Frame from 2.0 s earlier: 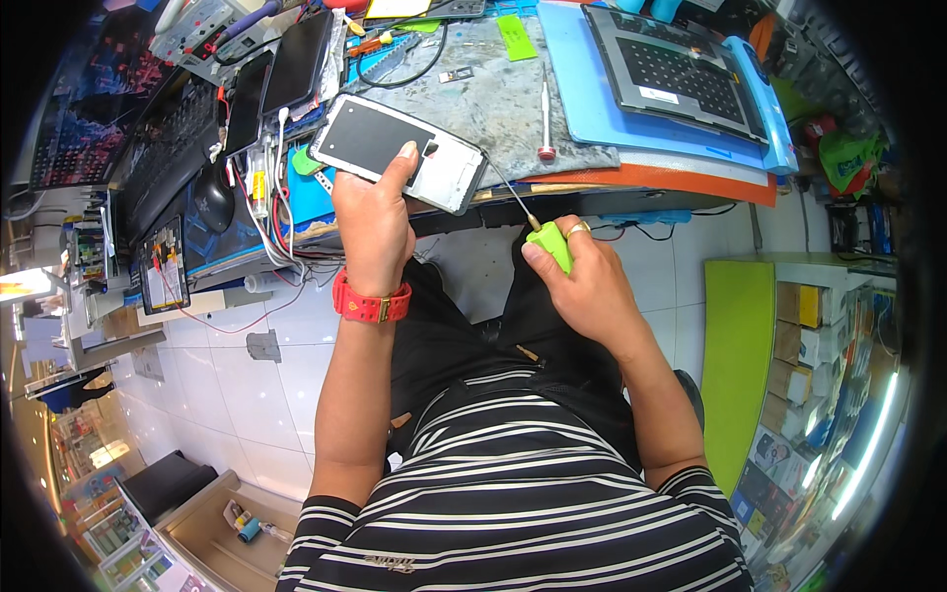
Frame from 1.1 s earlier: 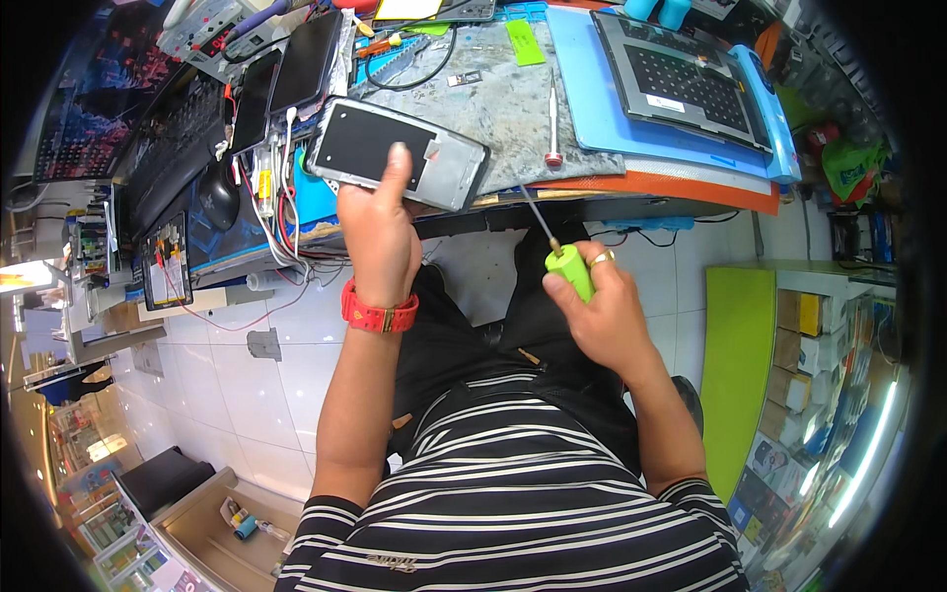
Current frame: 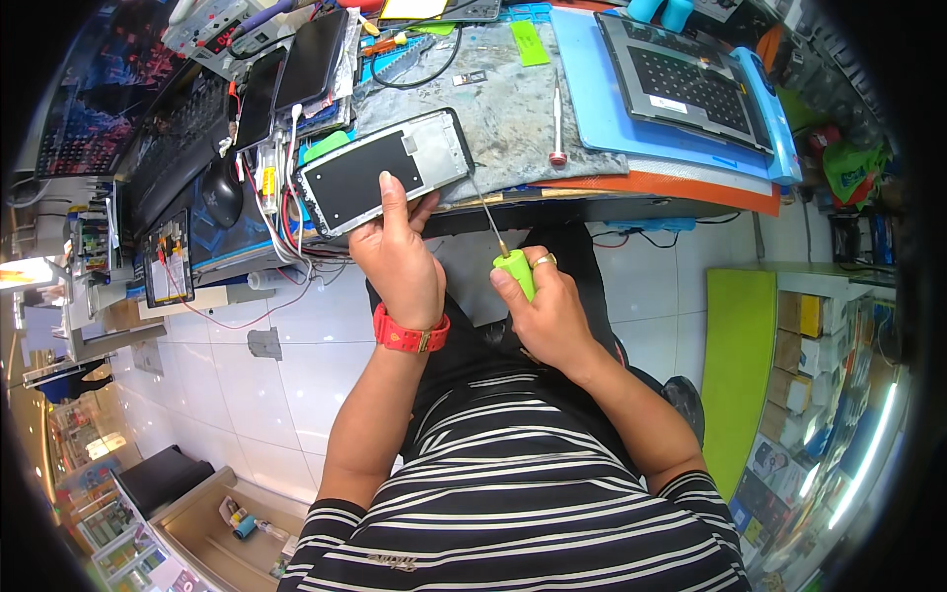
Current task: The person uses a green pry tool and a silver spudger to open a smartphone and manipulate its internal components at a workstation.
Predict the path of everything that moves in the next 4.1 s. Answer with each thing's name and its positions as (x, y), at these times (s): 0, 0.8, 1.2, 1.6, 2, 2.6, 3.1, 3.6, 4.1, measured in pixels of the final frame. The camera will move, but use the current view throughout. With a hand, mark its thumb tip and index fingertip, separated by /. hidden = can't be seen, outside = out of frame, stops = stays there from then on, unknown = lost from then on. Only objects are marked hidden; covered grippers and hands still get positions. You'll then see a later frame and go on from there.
smartphone frame with black pad: (385, 172) (385, 174) (385, 175) (387, 177) (386, 178) (395, 177) (413, 172) (416, 172) (425, 173)
green-handled tool with metal rod: (513, 272) (501, 285) (510, 281) (494, 290) (495, 292) (503, 290) (494, 302) (496, 301) (507, 313)
left hand: (385, 178)/(396, 166) (386, 182)/(395, 168) (387, 182)/(396, 168) (390, 186)/(399, 172) (390, 188)/(401, 174) (379, 205)/(380, 183) (391, 210)/(400, 188) (388, 211)/(406, 195) (401, 218)/(410, 193)
right hand: (494, 275)/(515, 268) (481, 290)/(505, 274) (493, 283)/(513, 276) (472, 300)/(496, 281) (477, 299)/(498, 282) (484, 299)/(510, 277) (475, 314)/(501, 287) (476, 311)/(505, 287) (483, 326)/(511, 300)

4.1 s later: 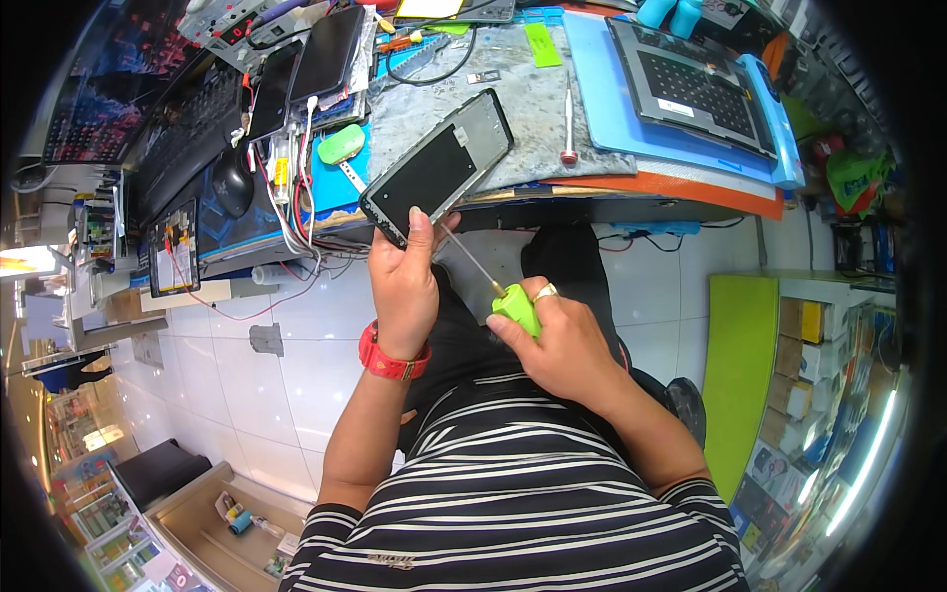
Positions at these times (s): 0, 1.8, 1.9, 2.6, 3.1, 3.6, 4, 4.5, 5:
smartphone frame with black pad: (438, 167) (422, 158) (424, 156) (548, 46) stops
green-handled tool with metal rod: (515, 308) (586, 213) (587, 214) (583, 214) (572, 210) (565, 206) (581, 242) (634, 308) (606, 304)
stained gray cloth: (521, 120) (521, 120) (521, 120) (521, 120) (492, 130) (496, 126) (501, 138) (491, 138) (491, 129)
left hand: (414, 210)/(423, 187) (364, 182)/(392, 169) (366, 178)/(394, 165) (516, 38)/(514, 62) (395, 108)/(380, 108) (424, 84)/(409, 74) (440, 93)/(397, 58) (418, 97)/(394, 62) (451, 204)/(448, 185)
right hand: (491, 320)/(519, 295) (577, 238)/(588, 191) (577, 238)/(588, 191) (571, 236)/(586, 190) (562, 232)/(578, 184) (554, 228)/(571, 186) (568, 265)/(590, 231) (622, 327)/(628, 299) (592, 321)/(602, 295)

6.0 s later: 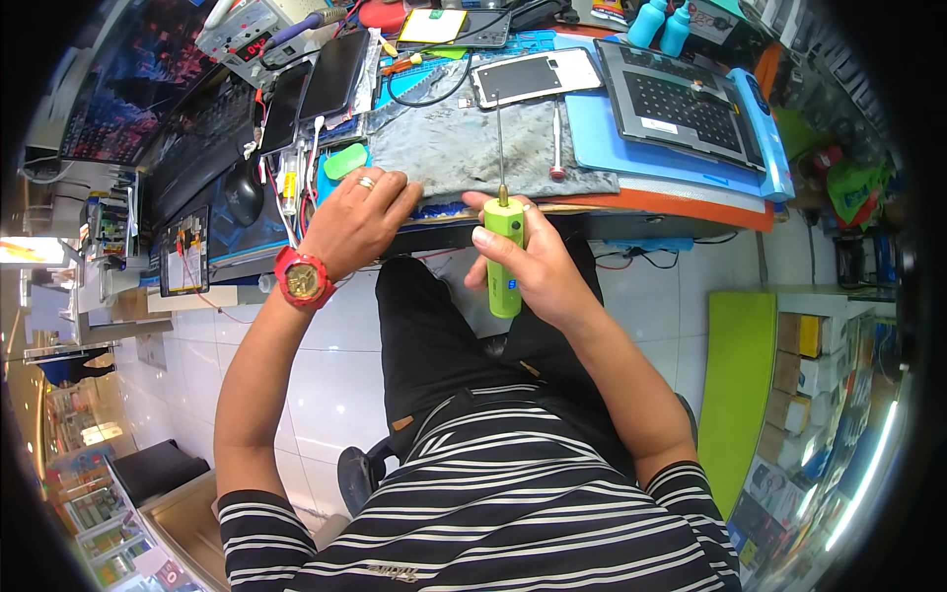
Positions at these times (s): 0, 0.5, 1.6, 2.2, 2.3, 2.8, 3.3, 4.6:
green-handled tool with metal rod: (503, 249) (523, 270) (527, 263) (487, 256) (485, 250) (494, 258) (481, 264) (523, 250)
left hand: (390, 208)/(417, 179) (421, 217)/(439, 190) (453, 186)/(469, 168) (388, 211)/(407, 188) (380, 209)/(397, 196) (412, 214)/(410, 205) (420, 210)/(418, 198) (410, 222)/(416, 196)
right hand: (476, 237)/(472, 214) (494, 271)/(502, 237) (502, 266)/(503, 225) (487, 276)/(487, 221) (487, 272)/(488, 216) (498, 275)/(490, 222) (491, 279)/(483, 219) (527, 270)/(519, 203)

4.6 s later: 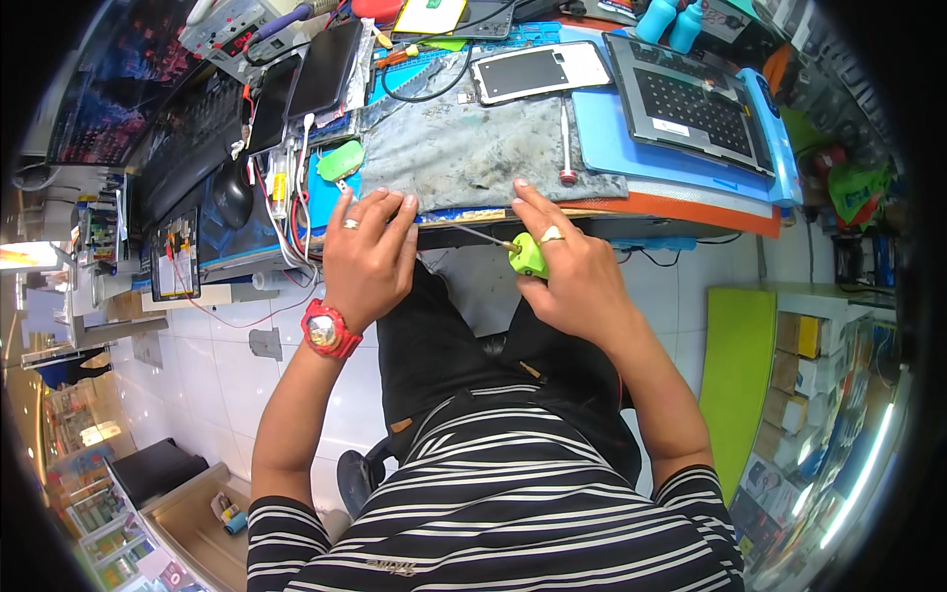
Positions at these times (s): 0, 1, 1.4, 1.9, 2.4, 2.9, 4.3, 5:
smartphone frame with black pad: (540, 71) (539, 69) (464, 80) (409, 184) (413, 188) (413, 203) stops
green-handled tool with metal rod: (527, 255) (626, 331) (619, 327) (506, 301) (510, 295) (487, 329) (465, 356) (473, 345)
left hand: (408, 224)/(413, 197) (547, 71)/(518, 34) (473, 67)/(442, 69) (420, 159)/(395, 174) (420, 167)/(396, 173) (411, 176)/(391, 194) stops
right hand: (530, 274)/(523, 205) (598, 339)/(618, 295) (595, 336)/(612, 301) (498, 322)/(510, 266) (501, 308)/(513, 261) (472, 332)/(492, 307) (452, 327)/(456, 314) (458, 310)/(461, 301)

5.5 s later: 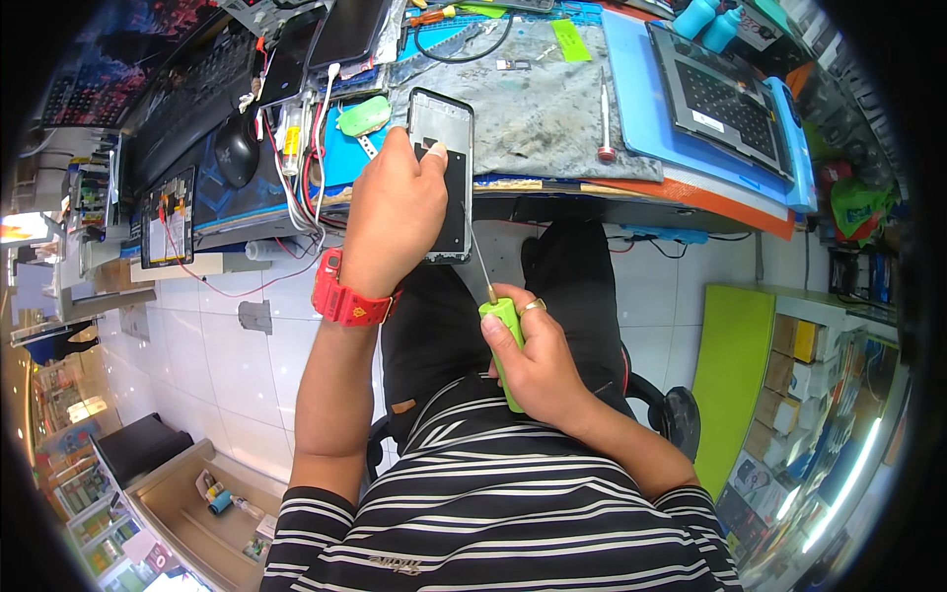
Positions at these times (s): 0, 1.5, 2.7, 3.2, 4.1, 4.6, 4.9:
smartphone frame with black pad: (440, 175) (438, 174) (433, 175) (430, 175) (430, 175) (408, 128) (412, 135)
green-handled tool with metal rod: (503, 334) (496, 352) (502, 372) (502, 376) (503, 365) (539, 334) (517, 311)
left hand: (440, 146)/(415, 164) (436, 143)/(411, 159) (431, 143)/(412, 158) (425, 145)/(413, 155) (426, 145)/(413, 153) (393, 108)/(400, 105) (399, 118)/(396, 120)
right hand: (488, 316)/(490, 296) (483, 328)/(481, 315) (489, 357)/(485, 339) (489, 359)/(484, 342) (489, 346)/(483, 332) (520, 342)/(526, 304) (502, 321)/(515, 280)

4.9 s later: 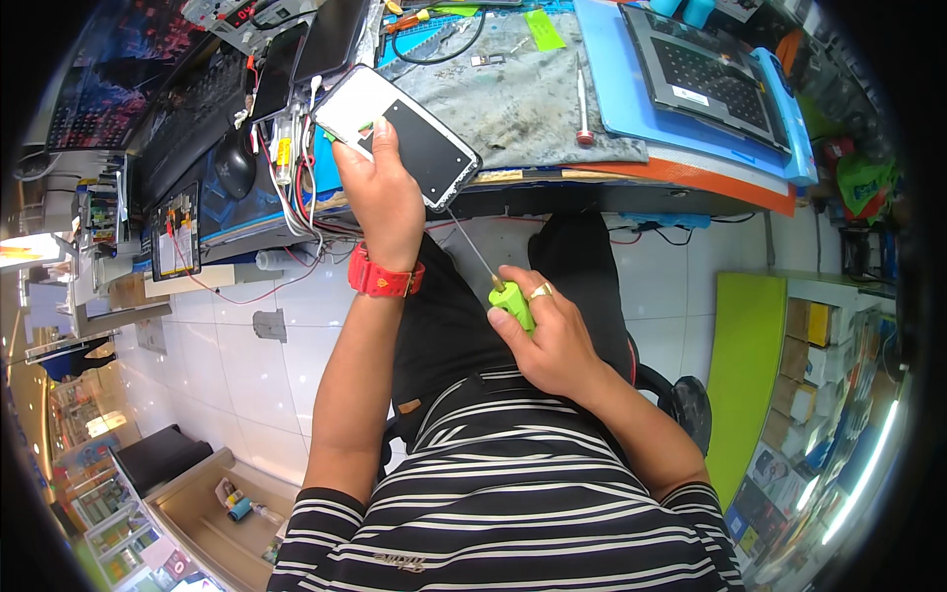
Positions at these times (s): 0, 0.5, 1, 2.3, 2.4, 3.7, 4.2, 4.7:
smartphone frame with black pad: (397, 138) (399, 139) (387, 142) (383, 163) (382, 162) (425, 151) (442, 139) (428, 174)
green-handled tool with metal rod: (509, 303) (509, 292) (525, 298) (496, 285) (497, 283) (547, 280) (570, 294) (527, 363)
left hand: (381, 122)/(380, 124) (383, 123)/(381, 122) (368, 127)/(368, 121) (377, 157)/(364, 158) (377, 157)/(364, 158) (421, 149)/(417, 156) (417, 125)/(423, 109) (385, 147)/(456, 121)
right hand: (494, 314)/(507, 272) (492, 299)/(503, 265) (506, 305)/(517, 272) (483, 289)/(499, 252) (482, 289)/(497, 252) (531, 280)/(548, 246) (548, 310)/(568, 258) (503, 377)/(523, 330)

